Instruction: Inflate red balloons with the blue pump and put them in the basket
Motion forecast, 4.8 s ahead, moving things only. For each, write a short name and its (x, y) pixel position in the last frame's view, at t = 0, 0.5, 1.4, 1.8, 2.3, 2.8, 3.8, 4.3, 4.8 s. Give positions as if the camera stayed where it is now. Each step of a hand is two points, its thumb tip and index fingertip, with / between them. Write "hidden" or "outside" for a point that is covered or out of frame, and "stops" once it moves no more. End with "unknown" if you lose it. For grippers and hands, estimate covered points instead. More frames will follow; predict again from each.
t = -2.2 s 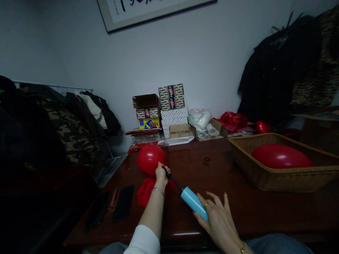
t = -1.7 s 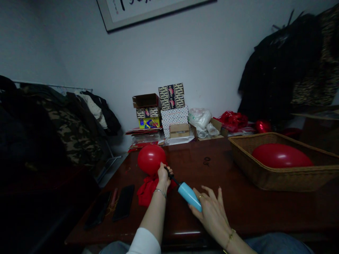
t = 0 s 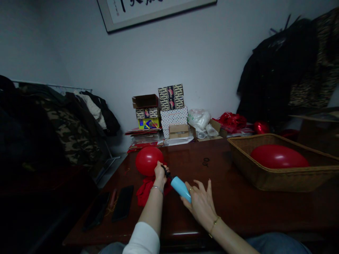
blue hand pump: (182, 190) (193, 201) (192, 204) (187, 193) (182, 190) (194, 203) (195, 205) (184, 190) (187, 194)
right hand: (184, 196)/(186, 183) (197, 208)/(196, 193) (196, 213)/(195, 195) (188, 199)/(189, 186) (184, 197)/(186, 184) (197, 210)/(196, 196) (198, 214)/(197, 198) (185, 195)/(187, 184) (190, 201)/(190, 188)

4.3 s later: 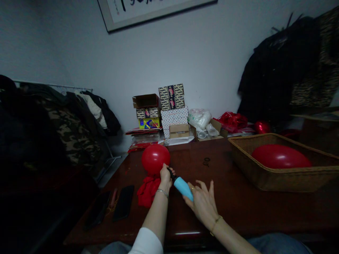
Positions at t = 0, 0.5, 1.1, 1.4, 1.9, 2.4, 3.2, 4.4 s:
blue hand pump: (185, 190) (188, 194) (187, 191) (182, 188) (198, 204) (184, 188) (196, 205) (196, 205)
right hand: (186, 195)/(188, 183) (191, 201)/(191, 187) (189, 196)/(190, 185) (182, 191)/(185, 181) (201, 212)/(200, 197) (185, 191)/(187, 181) (200, 214)/(199, 198) (200, 212)/(199, 197)

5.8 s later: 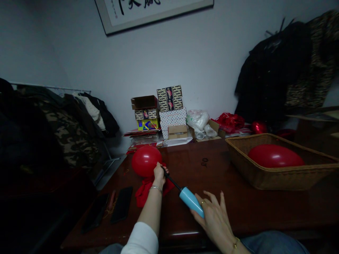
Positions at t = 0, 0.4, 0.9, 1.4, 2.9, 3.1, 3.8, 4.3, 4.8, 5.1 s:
red balloon: (147, 161) (154, 157) (148, 160) (149, 158) (150, 161) (154, 161) (160, 161) (162, 160) (162, 161) (172, 158)
blue hand pump: (192, 202) (178, 187) (190, 200) (187, 196) (203, 196) (215, 189) (225, 179) (226, 181) (229, 185) (229, 185)
left hand: (159, 162)/(161, 165) (162, 163)/(164, 166) (158, 162)/(161, 165) (160, 162)/(163, 166) (161, 166)/(162, 168) (164, 167)/(165, 170) (167, 170)/(168, 176) (167, 171)/(168, 178) (167, 170)/(168, 177) (173, 175)/(171, 183)
right hand: (195, 208)/(194, 194) (179, 191)/(182, 181) (193, 207)/(193, 193) (188, 201)/(189, 189) (205, 202)/(207, 191) (217, 195)/(220, 187) (225, 183)/(227, 176) (225, 184)/(229, 176) (200, 178)/(201, 165) (178, 184)/(176, 164)

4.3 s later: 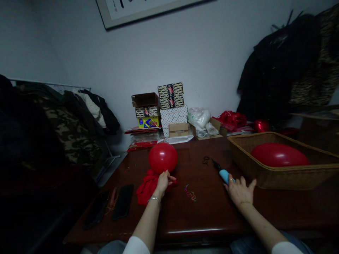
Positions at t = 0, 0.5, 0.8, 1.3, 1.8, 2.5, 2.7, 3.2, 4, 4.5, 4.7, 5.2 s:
red balloon: (163, 158) (163, 159) (173, 156) (187, 173) (178, 179) (174, 182) (175, 185) (174, 192) (167, 190) (167, 191) (168, 192) (169, 199)
left hand: (168, 169)/(169, 176) (168, 168)/(169, 176) (174, 173)/(172, 182) (172, 177)/(169, 181) (169, 179)/(175, 173) (170, 178)/(172, 173) (169, 178)/(172, 173) (168, 183)/(175, 176) (168, 182)/(170, 177) (162, 180)/(166, 174) (162, 182)/(166, 176) (166, 181)/(170, 176)
right hand: (227, 183)/(231, 175) (202, 177)/(203, 164) (180, 182)/(177, 162) (174, 183)/(172, 167) (174, 185)/(175, 161) (173, 187)/(172, 166) (169, 188)/(172, 167) (175, 196)/(172, 164) (165, 195)/(171, 169) (173, 196)/(173, 171) (161, 203)/(168, 172) (170, 202)/(172, 164)

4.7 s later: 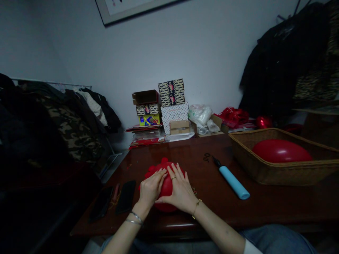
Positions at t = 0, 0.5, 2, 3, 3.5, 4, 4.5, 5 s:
small pink rubber band: hidden hidden hidden hidden hidden (181, 167) (172, 172) (172, 173)
left hand: (163, 178)/(167, 172) (167, 177)/(171, 172) (166, 178)/(169, 173) (167, 179)/(170, 174) (166, 179)/(169, 173) (168, 178)/(171, 172) stops
right hand: (162, 198)/(168, 168) (171, 197)/(172, 160) (194, 187)/(192, 188) (197, 178)/(195, 179) unknown

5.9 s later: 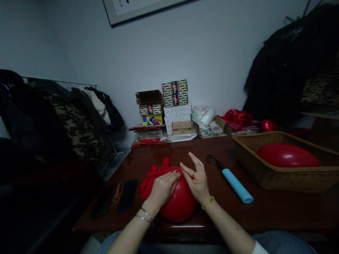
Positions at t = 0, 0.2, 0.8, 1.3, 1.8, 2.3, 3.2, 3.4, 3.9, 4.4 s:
red balloon: (177, 195) (177, 196) (174, 195) (174, 195) (173, 195) (172, 195) (171, 195) (172, 195) (172, 193) (175, 185)
small pink rubber band: (182, 172) (178, 173) (174, 177) (174, 176) (173, 176) (167, 179) (167, 180) (169, 180) (168, 181) (165, 181)
left hand: (177, 181)/(181, 176) (177, 181)/(181, 178) (171, 179)/(174, 176) (168, 177)/(171, 175) (171, 177)/(171, 178) (166, 177)/(166, 177) (166, 182)/(171, 177) (166, 182)/(171, 177) (166, 182)/(169, 180) unknown
right hand: (186, 171)/(180, 164) (182, 172)/(181, 163) (170, 185)/(170, 169) (170, 183)/(169, 168) (168, 181)/(166, 175) (167, 181)/(165, 182) (167, 183)/(164, 183) (168, 182)/(166, 185) (170, 181)/(165, 183) (171, 182)/(166, 181)

